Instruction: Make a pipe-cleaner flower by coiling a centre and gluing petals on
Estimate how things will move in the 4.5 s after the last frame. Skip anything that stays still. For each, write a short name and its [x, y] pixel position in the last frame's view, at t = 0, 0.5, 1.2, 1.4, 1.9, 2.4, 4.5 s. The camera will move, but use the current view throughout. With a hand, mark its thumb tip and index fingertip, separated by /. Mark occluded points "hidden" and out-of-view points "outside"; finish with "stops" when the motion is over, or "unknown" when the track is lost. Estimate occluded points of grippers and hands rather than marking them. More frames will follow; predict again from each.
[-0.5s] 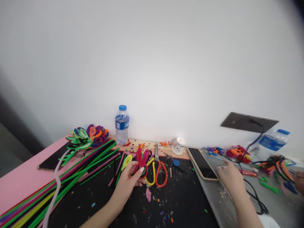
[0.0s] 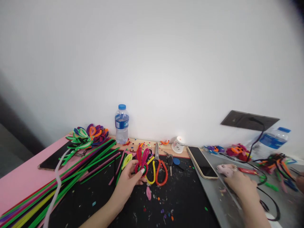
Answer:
pipe-cleaner flower with magenta petals and coiled centre: [142, 161] [141, 161] [143, 165] [144, 166] [144, 167] [144, 167] [134, 157]
pink hot glue gun: [229, 169] [227, 163] [175, 174] [172, 177] [170, 178] [171, 178] [228, 170]
left hand: [145, 168]/[140, 164] [144, 167]/[139, 162] [147, 171]/[144, 167] [148, 172]/[145, 167] [150, 173]/[146, 167] [150, 174]/[146, 166] [141, 164]/[135, 160]

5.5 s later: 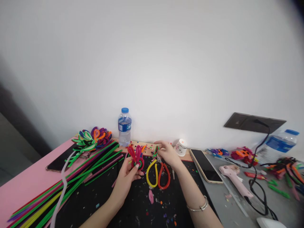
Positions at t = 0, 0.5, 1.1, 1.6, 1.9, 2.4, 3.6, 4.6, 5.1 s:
pipe-cleaner flower with magenta petals and coiled centre: [137, 158] [142, 161] [142, 162] [142, 162] [142, 163] [142, 164] [139, 164] stops
green and red pipe-cleaner petal: [156, 151] [153, 157] [150, 159] [150, 160] [151, 160] [150, 161] [148, 161] stops
left hand: [140, 163]/[136, 159] [146, 169]/[141, 165] [146, 169]/[142, 165] [148, 169]/[144, 165] [147, 169]/[145, 164] [147, 166]/[144, 160] [146, 166]/[143, 161] stops
right hand: [160, 152]/[154, 146] [157, 157]/[155, 156] [156, 159]/[155, 158] [156, 159]/[154, 158] [154, 160]/[152, 158] [151, 162]/[154, 161] [150, 162]/[152, 161] [148, 161]/[149, 160] [151, 156]/[154, 161]

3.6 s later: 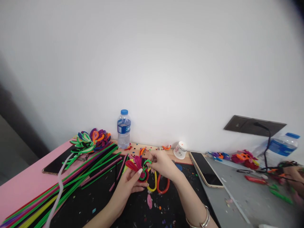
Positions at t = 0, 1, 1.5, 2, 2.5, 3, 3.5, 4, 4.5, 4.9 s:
pipe-cleaner flower with magenta petals and coiled centre: [137, 167] [136, 167] [137, 167] [138, 169] [139, 169] [140, 172] [148, 181] [145, 179] [145, 176] [144, 174]
pink hot glue gun: [237, 183] [237, 183] [237, 183] [237, 183] [237, 183] [237, 183] [237, 183] [237, 183] [231, 179] [227, 176]
green and red pipe-cleaner petal: [147, 164] [145, 163] [145, 164] [146, 166] [148, 166] [150, 167] [157, 179] [156, 175] [154, 170] [152, 167]
left hand: [144, 169]/[142, 165] [143, 169]/[141, 166] [143, 170]/[142, 166] [145, 171]/[144, 169] [146, 172]/[145, 170] [148, 175]/[147, 174] [154, 186]/[155, 185] [153, 183]/[153, 183] [152, 183]/[151, 178] [151, 183]/[149, 177]
right hand: [148, 165]/[151, 165] [147, 164]/[147, 164] [150, 159]/[153, 165] [150, 159]/[150, 163] [148, 156]/[152, 163] [152, 159]/[153, 164] [159, 178]/[157, 177] [227, 183]/[219, 173] unknown

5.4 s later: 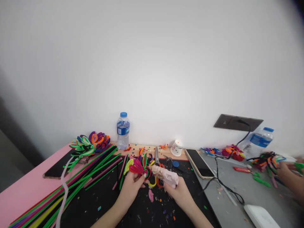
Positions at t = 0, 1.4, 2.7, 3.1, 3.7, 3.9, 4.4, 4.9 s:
pipe-cleaner flower with magenta petals and coiled centre: [141, 169] [140, 169] [135, 165] [126, 161] [124, 160] [125, 160] [139, 166] [142, 168]
pink hot glue gun: [167, 176] [166, 177] [225, 167] [221, 167] [224, 172] stops
green and red pipe-cleaner petal: [144, 160] [144, 161] [139, 155] [128, 151] [127, 151] [128, 151] [143, 157] [146, 161]
purple and blue pipe-cleaner petal: [140, 160] [140, 160] [140, 160] [140, 160] [139, 162] [141, 163] [160, 156] [155, 163]
left hand: [148, 174]/[144, 173] [149, 174]/[146, 174] [143, 169]/[139, 167] [134, 163]/[131, 162] [132, 161]/[129, 160] [133, 162]/[130, 161] [145, 170]/[141, 172] [148, 174]/[145, 171]
right hand: [165, 185]/[159, 181] [164, 184]/[160, 186] [225, 171]/[226, 172] [216, 163]/[217, 159] [142, 158]/[138, 155] [146, 156]/[143, 158] [167, 153]/[160, 153] [155, 164]/[155, 161]

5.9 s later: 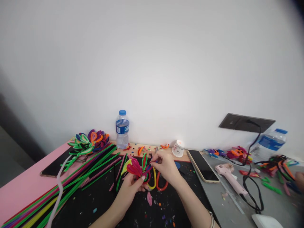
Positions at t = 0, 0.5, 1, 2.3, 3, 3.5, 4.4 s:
pipe-cleaner flower with magenta petals and coiled centre: [139, 169] [137, 170] [142, 173] [145, 175] stops
green and red pipe-cleaner petal: [145, 161] [143, 163] [149, 166] [152, 169] [154, 171] stops
purple and blue pipe-cleaner petal: [152, 165] [150, 164] [156, 171] [159, 175] stops
left hand: [147, 175]/[144, 174] [146, 172]/[143, 177] [150, 178]/[147, 181] [152, 182]/[148, 185] [152, 184]/[148, 188] stops
right hand: [153, 163]/[152, 163] [150, 164]/[149, 161] [153, 170]/[153, 175] [153, 172]/[150, 174] [151, 175]/[150, 177] stops

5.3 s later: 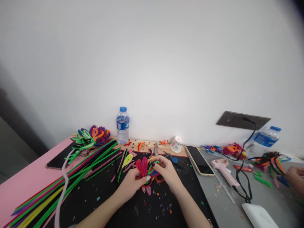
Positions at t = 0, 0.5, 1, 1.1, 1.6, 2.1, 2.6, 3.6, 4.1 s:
pipe-cleaner flower with magenta petals and coiled centre: [145, 169] [147, 173] [147, 173] [147, 173] [148, 174] [148, 175] [150, 179] [144, 164] [142, 164]
pink hot glue gun: [224, 170] [224, 170] [224, 170] [224, 170] [224, 170] [224, 170] [224, 170] [221, 166] [220, 162]
green and red pipe-cleaner petal: [152, 167] [155, 169] [155, 169] [155, 169] hidden hidden hidden [149, 160] [145, 157]
purple and blue pipe-cleaner petal: [155, 174] [156, 179] [155, 179] [156, 179] [157, 181] [159, 183] [157, 187] [154, 163] [151, 160]
left hand: [151, 177]/[148, 180] [153, 180]/[152, 180] [153, 181]/[152, 182] [153, 180]/[151, 182] [153, 182]/[153, 181] [154, 183]/[153, 183] [152, 186]/[146, 191] [147, 166]/[147, 170] [146, 165]/[144, 169]
right hand: [153, 165]/[151, 162] [153, 170]/[150, 169] [154, 170]/[153, 171] [154, 170]/[153, 171] [153, 173]/[149, 170] [154, 172]/[150, 167] [150, 171]/[148, 175] [218, 166]/[224, 164] [218, 167]/[224, 165]

